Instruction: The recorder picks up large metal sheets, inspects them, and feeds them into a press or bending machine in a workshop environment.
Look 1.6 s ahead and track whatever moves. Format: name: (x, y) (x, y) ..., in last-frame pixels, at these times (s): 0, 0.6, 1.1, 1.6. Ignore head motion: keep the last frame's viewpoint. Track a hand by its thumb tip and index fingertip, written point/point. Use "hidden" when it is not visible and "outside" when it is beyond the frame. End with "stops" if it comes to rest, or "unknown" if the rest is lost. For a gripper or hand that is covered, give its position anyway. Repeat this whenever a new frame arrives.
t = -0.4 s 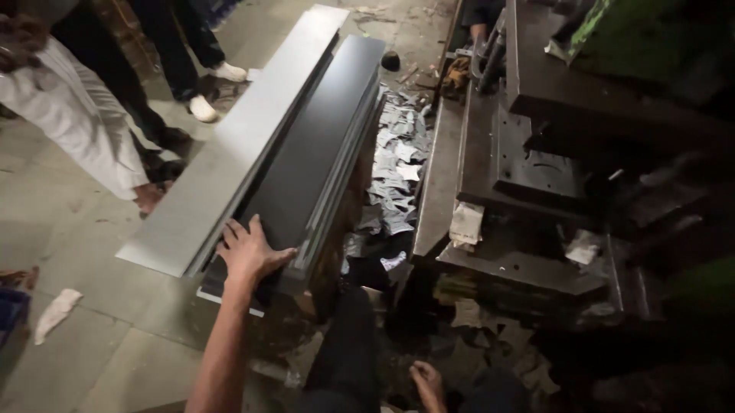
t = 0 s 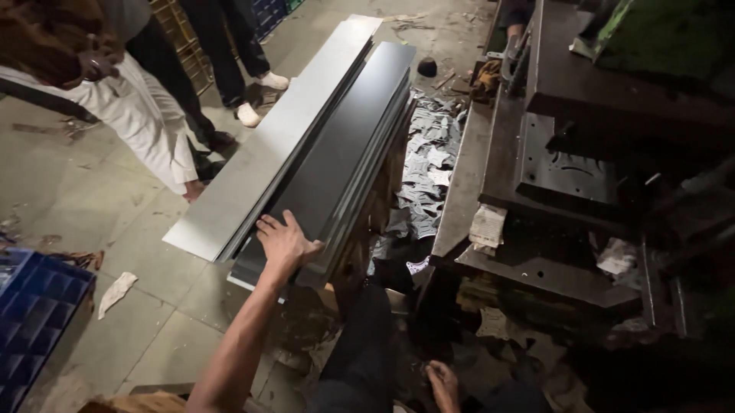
long dark grey metal sheet: (342, 149) (345, 148) (355, 139) (305, 147)
left hand: (318, 244)/(281, 210) (321, 241)/(286, 209) (318, 239)/(286, 211) (268, 190)/(269, 194)

